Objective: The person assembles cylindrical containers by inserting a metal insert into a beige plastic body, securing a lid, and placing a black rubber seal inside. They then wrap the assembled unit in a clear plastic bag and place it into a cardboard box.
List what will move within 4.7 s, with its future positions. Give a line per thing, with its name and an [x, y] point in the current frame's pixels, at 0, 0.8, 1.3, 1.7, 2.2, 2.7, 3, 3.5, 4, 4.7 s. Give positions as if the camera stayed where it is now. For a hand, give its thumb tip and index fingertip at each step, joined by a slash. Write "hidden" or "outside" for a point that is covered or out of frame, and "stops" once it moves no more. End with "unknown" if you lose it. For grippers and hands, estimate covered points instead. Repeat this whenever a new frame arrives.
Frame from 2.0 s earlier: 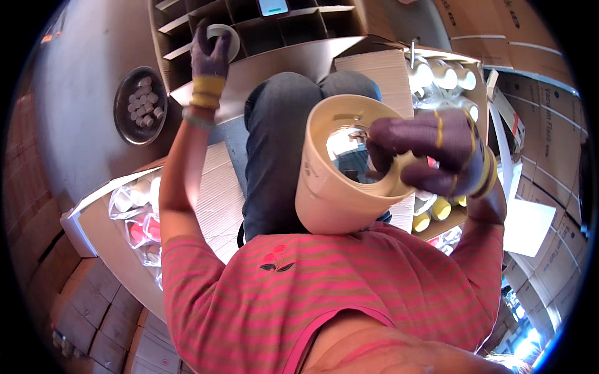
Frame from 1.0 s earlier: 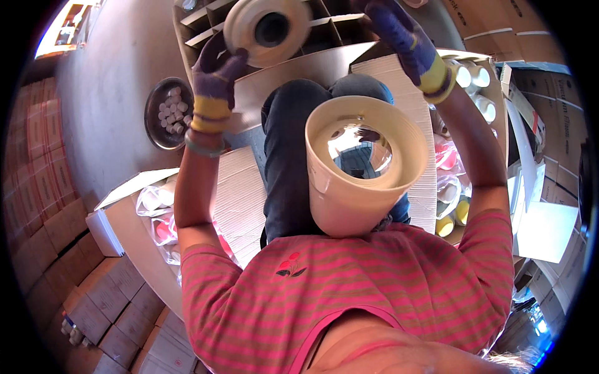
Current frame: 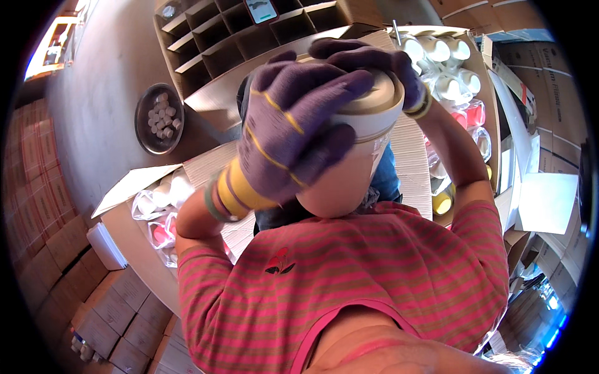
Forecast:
beige flask body: [344, 159] [327, 156] [329, 155] [326, 148] [314, 142] [314, 138] [318, 150] [331, 154] [323, 160] [343, 161]
round beige lid with black center: [354, 89] [314, 85] [326, 93] [324, 85] [319, 86] [320, 86] [326, 100] [335, 92] [312, 107] [344, 96]
left hand: [337, 128]/[360, 83] [266, 71]/[293, 39] [274, 66]/[308, 37] [264, 90]/[301, 48] [254, 72]/[278, 26] [267, 67]/[264, 19] [283, 64]/[287, 18] [259, 88]/[325, 39] [277, 105]/[310, 103] [318, 120]/[330, 111]
right hand: [407, 59]/[329, 68] [399, 95]/[335, 71] [395, 92]/[341, 74] [385, 68]/[342, 53] [370, 80]/[336, 63] [379, 63]/[335, 76] [390, 103]/[345, 94] [385, 81]/[333, 66] [353, 126]/[325, 86] [396, 141]/[334, 86]

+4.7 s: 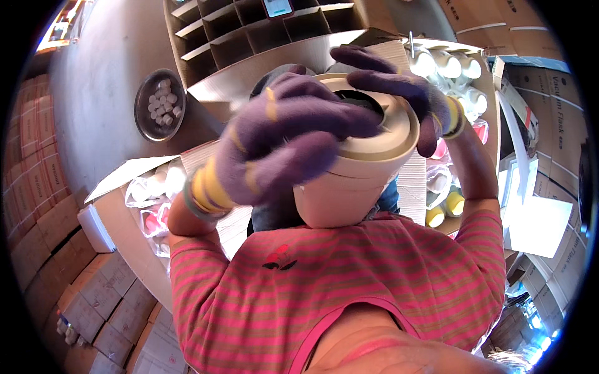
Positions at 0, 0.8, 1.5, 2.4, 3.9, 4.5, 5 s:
beige flask body: [346, 173] [343, 169] [339, 162] [349, 176] [367, 233] [381, 217] [367, 237]
round beige lid with black center: [360, 114] [350, 117] [337, 117] [353, 122] [392, 196] [410, 184] [386, 211]
metal pronged wrench: [411, 45] [411, 45] [410, 40] [427, 36] [420, 244] [446, 200] [439, 217]
left hand: [332, 138]/[344, 129] [312, 120]/[324, 133] [282, 110]/[293, 52] [308, 153]/[290, 81] [343, 269]/[387, 177] [390, 248]/[410, 177] [340, 278]/[395, 195]
right hand: [405, 164]/[350, 102] [394, 167]/[350, 92] [402, 41]/[408, 35] [430, 44]/[419, 33] [435, 233]/[433, 216] [417, 172]/[432, 181] [430, 240]/[423, 233]

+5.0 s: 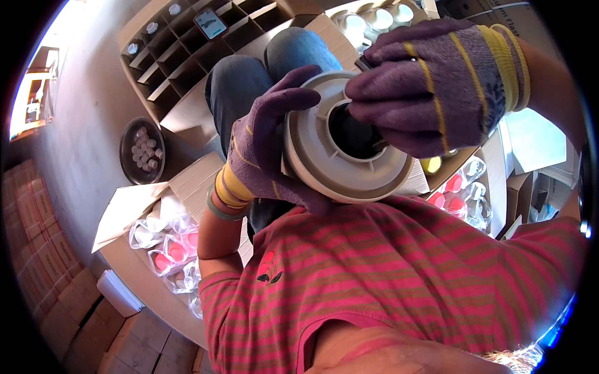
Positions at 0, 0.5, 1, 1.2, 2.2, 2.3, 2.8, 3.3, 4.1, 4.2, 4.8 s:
beige flask body: [342, 168] [338, 144] [312, 118] [302, 107] [286, 107] [286, 107] [286, 107] [280, 117] [416, 45] [419, 50] [383, 58]
round beige lid with black center: [350, 136] [348, 93] [310, 84] [299, 83] [276, 69] [276, 69] [276, 69] [251, 76] hidden hidden hidden
metal pronged wrench: [373, 79] [345, 62] [337, 8] stops
clear plastic bag: hidden hidden hidden hidden outside [233, 2] [256, 16] [277, 103] [413, 38] [414, 42] [383, 67]
left hand: [328, 218]/[321, 84] [353, 148]/[312, 63] [309, 137]/[265, 52] [298, 129]/[251, 52] [178, 37]/[221, 20] [183, 16]/[205, 5] [201, 63]/[193, 50] [289, 200]/[292, 178] [392, 8]/[389, 1] [418, 29]/[409, 11] [380, 26]/[362, 14]
right hand: [395, 125]/[377, 113] [346, 79]/[343, 67] [341, 4]/[349, 4] [338, 6]/[346, 0] outside [287, 5]/outside [312, 31]/[312, 18] [345, 158]/[334, 151] outside/[468, 4] outside/[453, 2] [406, 23]/[404, 24]

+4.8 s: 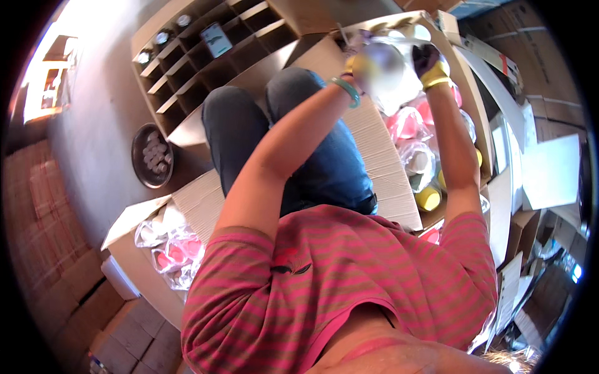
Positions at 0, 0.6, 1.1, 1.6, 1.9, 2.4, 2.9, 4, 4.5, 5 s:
beige flask body: [391, 86] [377, 88] [387, 83] stops
clear plastic bag: [388, 98] [370, 89] [382, 94] stops
beige flask with cap and base: [354, 53] [354, 53] [364, 59] [349, 57] [223, 140] [271, 174] [257, 175] [213, 151] [217, 148] [211, 122]
clear plastic bag: hidden [350, 69] [361, 74] [290, 117] [268, 203] [225, 152] [217, 92] [246, 174] [246, 174] hidden
left hand: [387, 54]/[370, 40] [386, 120]/[387, 118] [378, 174]/[389, 151] [317, 131]/[251, 55] [239, 209]/[165, 129] [224, 153]/[216, 136] [214, 96]/[217, 74] [205, 184]/[193, 135] [202, 198]/[175, 125] [195, 171]/[182, 129]
right hand: [419, 48]/[417, 48] [405, 67]/[419, 59] [379, 79]/[382, 71] [401, 102]/[405, 81] [310, 135]/[295, 122] [353, 199]/[363, 149] [276, 81]/[255, 69] [291, 90]/[265, 66] [311, 95]/[269, 68] [280, 38]/[244, 59]

